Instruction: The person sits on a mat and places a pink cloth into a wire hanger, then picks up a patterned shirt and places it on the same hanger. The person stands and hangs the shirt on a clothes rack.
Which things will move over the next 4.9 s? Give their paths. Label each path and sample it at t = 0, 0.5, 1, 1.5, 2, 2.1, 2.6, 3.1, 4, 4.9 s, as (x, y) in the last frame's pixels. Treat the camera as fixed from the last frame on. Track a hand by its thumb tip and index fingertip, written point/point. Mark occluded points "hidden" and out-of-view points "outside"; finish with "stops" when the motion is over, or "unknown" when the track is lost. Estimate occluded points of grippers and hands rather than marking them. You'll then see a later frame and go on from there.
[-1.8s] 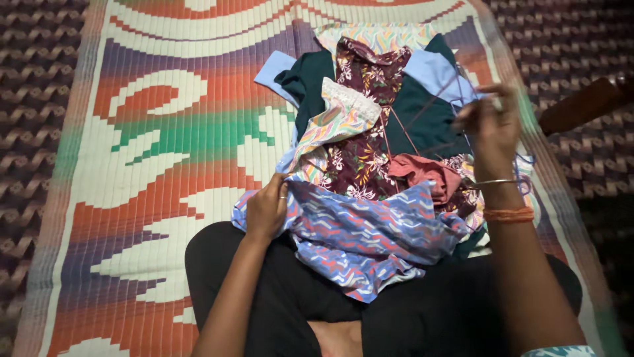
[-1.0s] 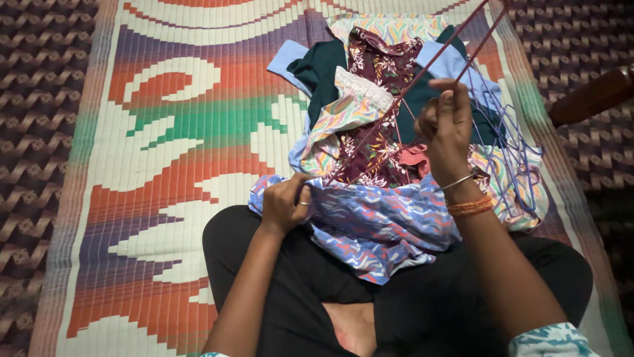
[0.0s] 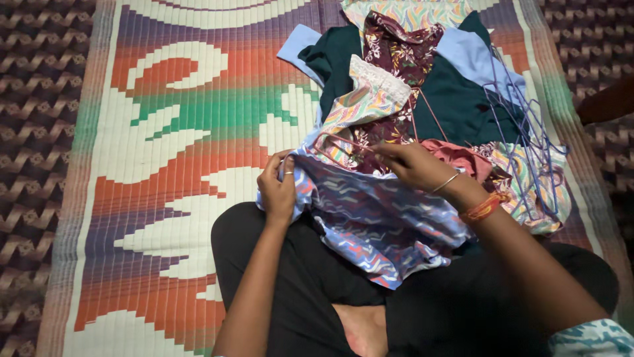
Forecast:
blue wavy-patterned shirt: (374, 220) (374, 225) (378, 223) (377, 224) (375, 226) (375, 227) (374, 219) (383, 202) (397, 210) (402, 219)
reddish-pink wire hanger: (376, 156) (366, 175) (363, 173) (358, 177) (352, 175) (352, 175) (378, 173) (404, 147) (418, 152) (415, 159)
left hand: (290, 158)/(292, 152) (293, 157)/(294, 152) (297, 156)/(298, 155) (297, 157)/(297, 156) (300, 157)/(300, 156) (298, 155)/(300, 155) (297, 154)/(300, 154) (300, 114)/(304, 113) (358, 122)/(357, 115) (361, 149)/(358, 135)
right hand: (381, 161)/(369, 149) (366, 182)/(354, 172) (375, 184)/(362, 180) (365, 186)/(354, 181) (353, 177)/(349, 172) (350, 177)/(347, 171) (392, 158)/(389, 145) (426, 146)/(437, 135) (431, 149)/(446, 143) (436, 153)/(454, 145)

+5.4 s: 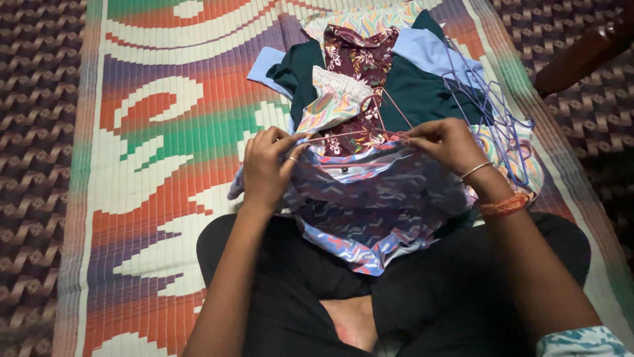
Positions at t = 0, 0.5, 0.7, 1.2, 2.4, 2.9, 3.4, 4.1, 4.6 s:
blue wavy-patterned shirt: (365, 203) (365, 198) (362, 197) (362, 204) (362, 194) (366, 192) (365, 160) (335, 153) (354, 149)
reddish-pink wire hanger: (359, 141) (357, 144) (362, 130) (362, 142) (360, 119) (371, 100) outside (349, 18) (349, 27)
left hand: (306, 147)/(305, 134) (305, 154)/(304, 144) (303, 145)/(302, 134) (311, 157)/(315, 142) (323, 123)/(321, 114) (319, 120)/(318, 108) outside outside (311, 35)/(284, 17)
right hand: (410, 142)/(406, 135) (421, 116)/(422, 104) (445, 126)/(449, 122) (382, 138)/(385, 101) (368, 113)/(375, 103) (377, 72)/(380, 63) outside (457, 15)/(444, 3) outside

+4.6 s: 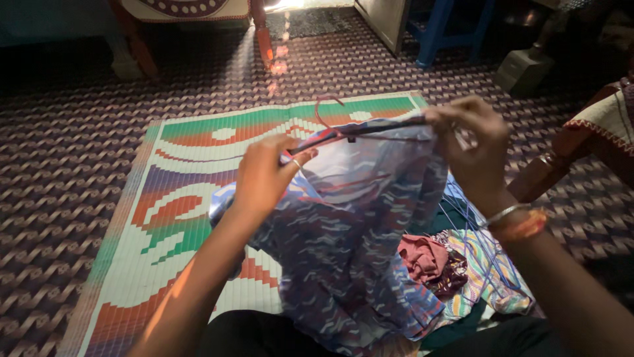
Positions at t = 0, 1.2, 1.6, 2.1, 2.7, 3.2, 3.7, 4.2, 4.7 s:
blue wavy-patterned shirt: (347, 238) (357, 246) (351, 259) (353, 255) (352, 256) (362, 259) (357, 266) (349, 266) (344, 263)
reddish-pink wire hanger: (342, 154) (360, 176) (371, 184) (364, 172) (358, 174) (372, 184) (368, 196) (354, 192) (344, 195)
left hand: (316, 157)/(298, 145) (319, 184)/(317, 168) (334, 181)/(334, 172) (322, 177)/(323, 169) (316, 174)/(319, 162) (312, 191)/(314, 179) (322, 207)/(314, 194) (310, 199)/(308, 192) (302, 201)/(298, 193)
right hand: (429, 119)/(430, 110) (462, 158)/(455, 148) (419, 166)/(415, 159) (430, 156)/(424, 148) (417, 166)/(410, 153) (429, 174)/(433, 168) (424, 185)/(424, 174) (419, 199)/(411, 189) (434, 191)/(437, 182)

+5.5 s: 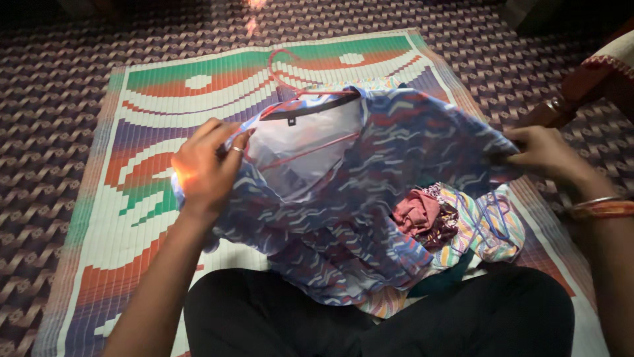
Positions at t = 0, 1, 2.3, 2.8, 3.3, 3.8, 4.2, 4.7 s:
blue wavy-patterned shirt: (342, 200) (336, 221) (338, 217) (337, 214) (345, 221) (342, 227) (333, 216) (329, 215)
reddish-pink wire hanger: (299, 124) (359, 152) (369, 138) (380, 133) (367, 146) (352, 156) (343, 141) (341, 146)
left hand: (246, 133)/(242, 127) (315, 153)/(311, 145) (264, 175)/(259, 163) (239, 167)/(244, 154) (311, 149)/(309, 144) (312, 156)/(317, 146) (292, 143)/(295, 131) (290, 147)/(296, 133)
right hand: (501, 161)/(496, 135) (372, 122)/(361, 114) (387, 131)/(400, 119) (398, 125)/(414, 114) (371, 139)/(381, 125) (343, 149)/(354, 136) (385, 148)/(397, 119) (400, 128)/(402, 117)

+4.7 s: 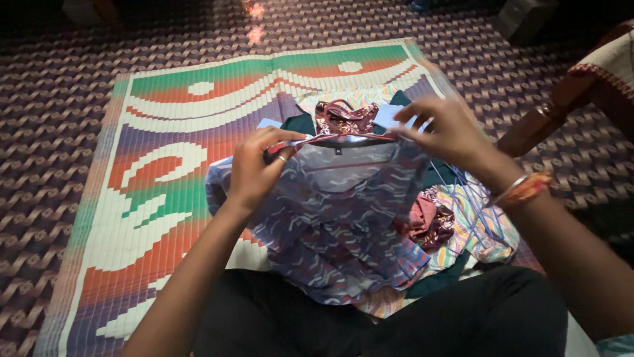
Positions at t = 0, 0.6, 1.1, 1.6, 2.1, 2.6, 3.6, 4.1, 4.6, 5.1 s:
blue wavy-patterned shirt: (332, 216) (328, 213) (332, 214) (344, 209) (353, 205) (344, 211) (349, 220) (347, 225) stops
reddish-pink wire hanger: (345, 149) (333, 134) (339, 137) (344, 130) (363, 118) (357, 131) (378, 149) (372, 147) (352, 164) (352, 165)
left hand: (295, 150)/(301, 135) (290, 138)/(295, 127) (293, 134)/(297, 121) (282, 159)/(297, 136) (290, 125)/(293, 111) (284, 134)/(284, 119) (288, 148)/(294, 137) (313, 138)/(312, 112) (349, 146)/(346, 149) (352, 149)/(343, 152)
right hand: (401, 133)/(403, 122) (399, 154)/(402, 144) (392, 134)/(388, 127) (402, 120)/(411, 115) (423, 109)/(438, 98) (460, 144)/(454, 139) (372, 116)/(368, 108) (357, 123)/(358, 116) (407, 116)/(407, 110) (409, 142)/(414, 138)

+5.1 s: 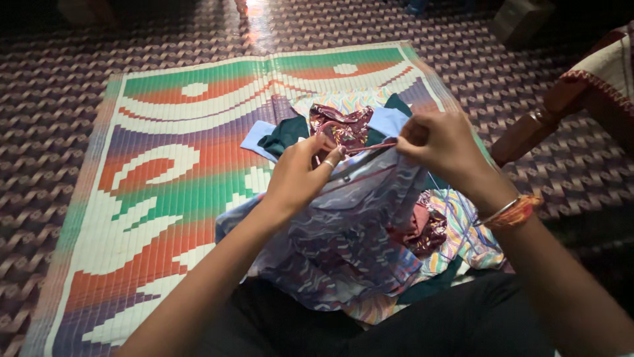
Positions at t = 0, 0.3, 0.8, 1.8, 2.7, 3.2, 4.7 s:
blue wavy-patterned shirt: (335, 232) (332, 230) (324, 218) (322, 239) (342, 247) (346, 243) (339, 235)
reddish-pink wire hanger: (342, 167) (336, 170) (302, 152) (330, 179) (356, 191) (365, 187) (355, 178)
left hand: (342, 151)/(334, 154) (334, 150)/(329, 152) (298, 132)/(290, 138) (332, 167)/(324, 171) (333, 192)/(333, 179) (309, 201)/(303, 189) (318, 194)/(313, 170)
right hand: (400, 144)/(405, 140) (410, 131)/(407, 124) (449, 173)/(446, 162) (373, 176)/(371, 163) (361, 184)/(379, 180) (371, 183)/(377, 172) (424, 175)/(419, 167)

